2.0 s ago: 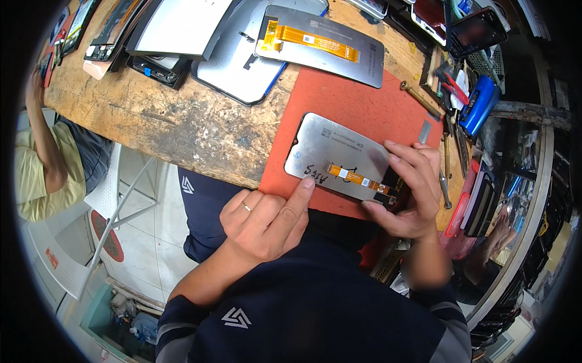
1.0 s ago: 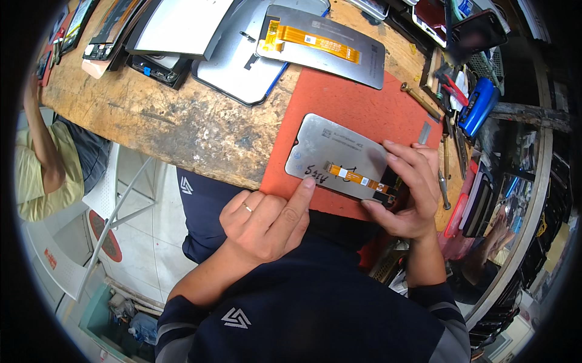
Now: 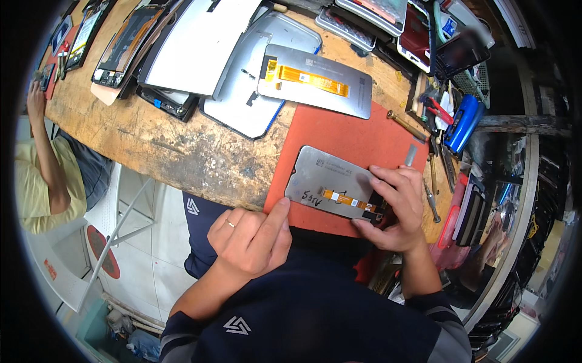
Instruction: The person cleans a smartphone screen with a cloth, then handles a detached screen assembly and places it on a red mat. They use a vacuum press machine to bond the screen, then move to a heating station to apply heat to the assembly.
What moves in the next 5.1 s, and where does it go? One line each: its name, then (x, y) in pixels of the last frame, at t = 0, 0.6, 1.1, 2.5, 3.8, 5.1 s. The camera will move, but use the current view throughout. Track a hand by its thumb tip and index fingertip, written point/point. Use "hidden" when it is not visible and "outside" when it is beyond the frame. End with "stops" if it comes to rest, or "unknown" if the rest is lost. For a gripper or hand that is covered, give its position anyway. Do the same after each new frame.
left hand: (274, 217)/(284, 200) (273, 220)/(283, 200) (268, 221)/(277, 200) (264, 199)/(293, 144) (253, 185)/(286, 135) (255, 185)/(290, 136)
right hand: (358, 218)/(371, 181) (357, 220)/(370, 178) (356, 225)/(368, 181) (355, 222)/(374, 172) (371, 216)/(380, 171) (370, 212)/(379, 162)

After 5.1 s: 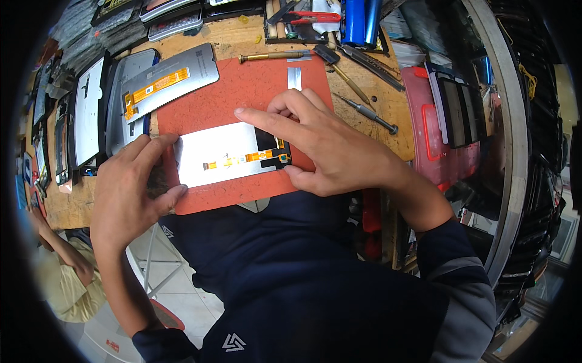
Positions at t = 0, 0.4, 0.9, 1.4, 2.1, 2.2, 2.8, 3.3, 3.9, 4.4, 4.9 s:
phone screen with handwritten marking on its back: (232, 153) (233, 152) (243, 156) (248, 197) (65, 64) hidden hidden hidden hidden hidden hidden
left hand: (171, 191)/(168, 140) (183, 190)/(180, 128) (230, 184)/(252, 102) (220, 209)/(253, 180) unknown
right hand: (291, 163)/(244, 112) (299, 158)/(275, 90) (382, 140)/(393, 114) (325, 106)/(310, 99) (70, 139)/(96, 73) unknown

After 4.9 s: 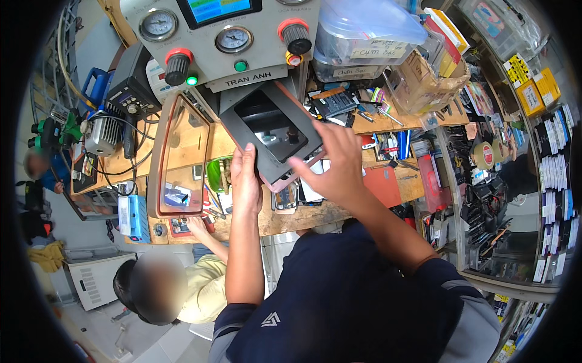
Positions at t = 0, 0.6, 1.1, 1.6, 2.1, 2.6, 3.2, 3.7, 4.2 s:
phone screen with handwritten marking on its back: (271, 126) (284, 170) (293, 172) (305, 169) (309, 167) (306, 173) (300, 178) (308, 187) (311, 191)
gray and red rubber pad: (272, 134) (291, 172) (296, 174) (308, 171) (313, 169) (311, 172) (301, 179) (307, 187) (311, 191)
left hand: (249, 146)/(254, 138) (266, 201)/(258, 178) (274, 202)/(267, 181) (285, 199)/(270, 175) (289, 198)/(275, 174) (286, 206)/(270, 180) (281, 211)/(266, 186) (290, 221)/(278, 194) (289, 223)/(276, 196)
right hand: (301, 156)/(318, 123) (316, 242)/(312, 203) (314, 245)/(310, 198) (334, 233)/(343, 182) (327, 245)/(331, 203) (356, 218)/(372, 165) (332, 238)/(343, 175) (326, 214)/(342, 138) (328, 200)/(346, 128)

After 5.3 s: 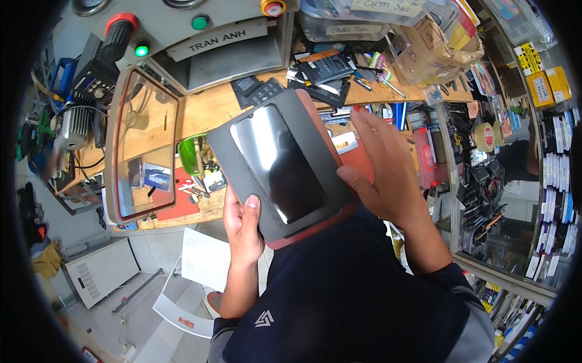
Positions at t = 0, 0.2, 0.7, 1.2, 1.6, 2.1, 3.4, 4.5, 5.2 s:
phone screen with handwritten marking on its back: (277, 163) (255, 136) (229, 65) hidden hidden hidden hidden hidden hidden
gray and red rubber pad: (283, 168) (261, 145) (231, 77) (226, 66) (228, 61) (228, 61) (228, 61) hidden hidden
transparent vacuum press door: (145, 145) (145, 145) (145, 145) (145, 145) (145, 145) (153, 137) (173, 132) (236, 81) (237, 70)
left hand: (250, 195)/(243, 166) (223, 159)/(226, 140) (214, 131)/(194, 113) (234, 109)/(209, 86) (231, 105)/(216, 78) (173, 173)/(165, 175) (204, 166)/(178, 159) (244, 65)/(224, 38) (262, 58)/(223, 40)
right hand: (339, 175)/(355, 122) (328, 167)/(312, 151) (269, 93)/(273, 74) (269, 79)/(272, 63) (277, 140)/(275, 123) (271, 121)/(271, 116) (241, 121)/(235, 107) (497, 355)/(493, 351) (537, 307)/(532, 312)

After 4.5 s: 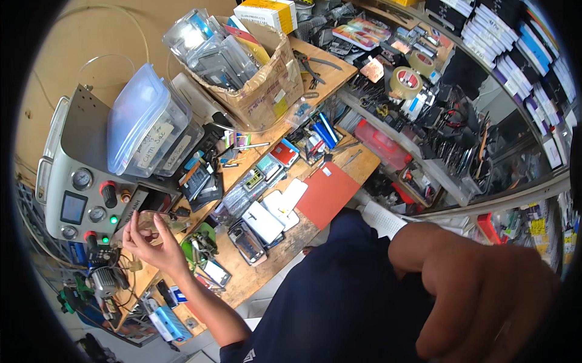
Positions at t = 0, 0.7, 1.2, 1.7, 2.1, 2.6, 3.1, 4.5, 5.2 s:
cracked phone screen with wide orange flex cable: (291, 197) (291, 197) (291, 197) (291, 197) (291, 197) (291, 197) (291, 197) (285, 220) (309, 200)
transparent vacuum press door: (159, 223) (154, 219) (143, 224) (147, 217) stops
left hand: (153, 215)/(133, 210) (158, 206)/(132, 214) (165, 185)/(152, 200) (310, 273)/(306, 275) (345, 241)/(348, 245) (329, 220)/(328, 223) (319, 225)/(318, 224) (276, 233)/(286, 211) (317, 204)/(288, 204)

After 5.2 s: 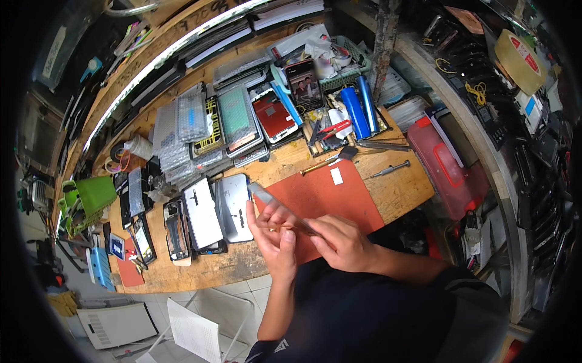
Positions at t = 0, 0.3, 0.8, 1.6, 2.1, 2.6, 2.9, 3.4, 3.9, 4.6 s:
cracked phone screen with wide orange flex cable: (282, 211) (294, 215) (318, 201) (313, 214) (211, 311) outside (160, 350) (154, 358) (133, 358) (104, 287)
white folding chair: (186, 338) (186, 338) (186, 338) (186, 338) (196, 349) (204, 341) (192, 329) (189, 325) (188, 332) (188, 332)
left hand: (288, 227)/(247, 203) (286, 221)/(269, 201) (269, 245)/(274, 250) (266, 275)/(268, 272) outside outside outside/(210, 359) (180, 354)/(185, 350) (195, 358)/(200, 356) (99, 288)/(100, 283)
right hand: (312, 240)/(306, 218) (321, 227)/(311, 215) (329, 207)/(324, 203) (327, 212)/(324, 213) (209, 310)/(212, 308) outside (158, 348)/(161, 350) (155, 361)/(157, 361) outside (106, 293)/(108, 292)

